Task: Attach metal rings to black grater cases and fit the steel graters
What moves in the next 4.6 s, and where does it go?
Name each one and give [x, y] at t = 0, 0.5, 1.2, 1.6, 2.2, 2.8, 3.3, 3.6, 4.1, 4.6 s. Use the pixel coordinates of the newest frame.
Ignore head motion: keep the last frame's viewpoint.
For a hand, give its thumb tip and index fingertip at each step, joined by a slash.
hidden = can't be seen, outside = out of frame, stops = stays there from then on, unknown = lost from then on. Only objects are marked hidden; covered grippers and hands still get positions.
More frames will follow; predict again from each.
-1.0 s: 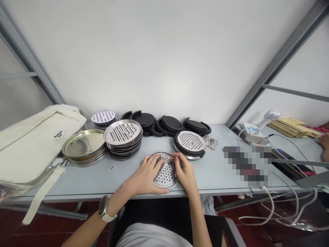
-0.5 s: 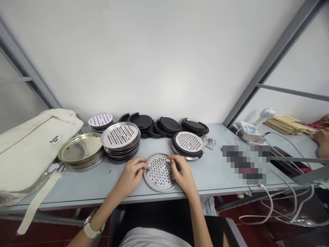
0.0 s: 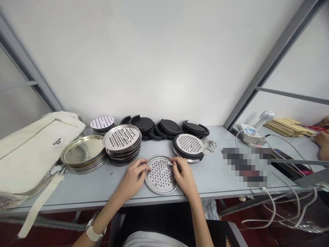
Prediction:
round perforated steel grater lid: [121, 137] [121, 137] [122, 136] [124, 126] [164, 170] [158, 168] [160, 171] stops
left hand: [144, 170]/[151, 171] [141, 166]/[148, 167] [125, 148]/[126, 147] [108, 136]/[109, 134] [150, 159]/[151, 158] [147, 168]/[144, 161] [147, 170]/[146, 164] [148, 171]/[148, 166] [148, 175]/[148, 166] [147, 175]/[148, 168]
right hand: [175, 162]/[170, 163] [175, 162]/[169, 163] [176, 163]/[170, 163] [176, 162]/[171, 162] [182, 159]/[176, 157] [175, 161]/[170, 156] [176, 160]/[174, 160] stops

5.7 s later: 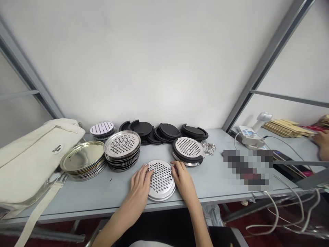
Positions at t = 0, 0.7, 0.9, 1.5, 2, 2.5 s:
round steel tray with toothed insert: [160, 185] [160, 183] [159, 182] [158, 177] stops
left hand: [144, 183]/[153, 171] [140, 186]/[161, 171] [142, 183]/[162, 175] [140, 180]/[160, 171] [161, 163]/[170, 160] [166, 159]/[171, 157]
right hand: [173, 167]/[170, 165] [174, 167]/[174, 165] [170, 169]/[171, 165] [206, 159]/[204, 157] [208, 137]/[207, 135] [199, 137]/[197, 132]

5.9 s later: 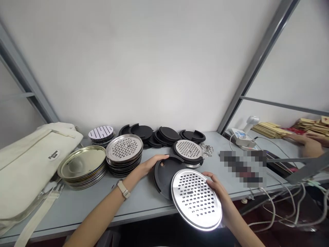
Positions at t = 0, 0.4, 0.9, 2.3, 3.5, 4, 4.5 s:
round perforated steel grater lid: [196, 200] [189, 187] [182, 184] [179, 185] [171, 183] [164, 175] [164, 174]
round black grater case: hidden [171, 178] [171, 179] [174, 183] [169, 180] [165, 169] [166, 167]
right hand: [207, 179]/[203, 176] [204, 179]/[203, 175] [195, 192]/[196, 176] [186, 211]/[194, 173] [181, 202]/[189, 174] [198, 189]/[191, 180] [206, 147]/[203, 146]

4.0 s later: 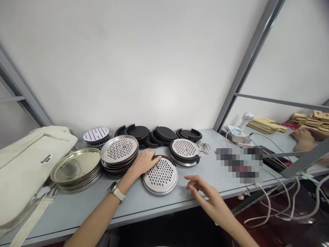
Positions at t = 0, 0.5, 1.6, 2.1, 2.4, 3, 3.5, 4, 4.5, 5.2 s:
round black grater case: [161, 169] [162, 167] [163, 168] [162, 168] [162, 168] [162, 168] [162, 167] [167, 166] [173, 164] [173, 164]
small metal ring: hidden hidden hidden hidden hidden [202, 148] [203, 145] [166, 156] [167, 152] [168, 153]
left hand: [160, 156]/[154, 159] [157, 155]/[157, 158] [158, 156]/[159, 159] [159, 156]/[159, 159] [159, 156]/[159, 159] [159, 156]/[159, 159] [159, 156]/[160, 158] [168, 152]/[172, 153] [167, 151]/[169, 154] [168, 152]/[169, 154]
right hand: [193, 188]/[187, 179] [203, 146]/[199, 144] [204, 151]/[200, 149] [203, 151]/[200, 148] [204, 151]/[200, 148] [203, 151]/[202, 150] [203, 146]/[203, 147] [169, 164]/[167, 165] [206, 145]/[204, 146] [206, 150]/[208, 152]

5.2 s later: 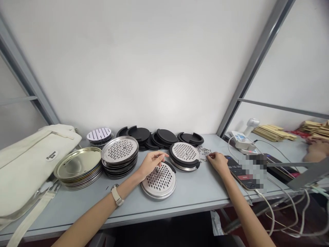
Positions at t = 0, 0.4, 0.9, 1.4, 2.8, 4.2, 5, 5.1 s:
small metal clip: hidden hidden hidden [200, 154] [203, 148] [169, 161] stops
left hand: [166, 155]/[168, 157] [167, 157]/[169, 158] [169, 159]/[169, 157] [170, 160]/[165, 161] [169, 161]/[166, 162] [168, 160]/[169, 161] [170, 161]/[169, 162] [170, 162]/[169, 162]
right hand: [207, 155]/[209, 157] [205, 156]/[206, 156] [201, 155]/[202, 155] [200, 154]/[199, 155] [205, 149]/[205, 149] [170, 166]/[165, 164] [169, 164]/[167, 157] [170, 163]/[166, 158]

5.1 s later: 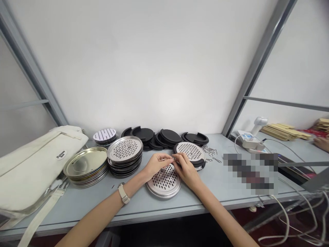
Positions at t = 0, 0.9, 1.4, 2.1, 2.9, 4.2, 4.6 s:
right hand: [174, 162]/[171, 156] [176, 161]/[172, 158] [175, 162]/[172, 160] [174, 165]/[172, 165] [177, 164]/[175, 164] stops

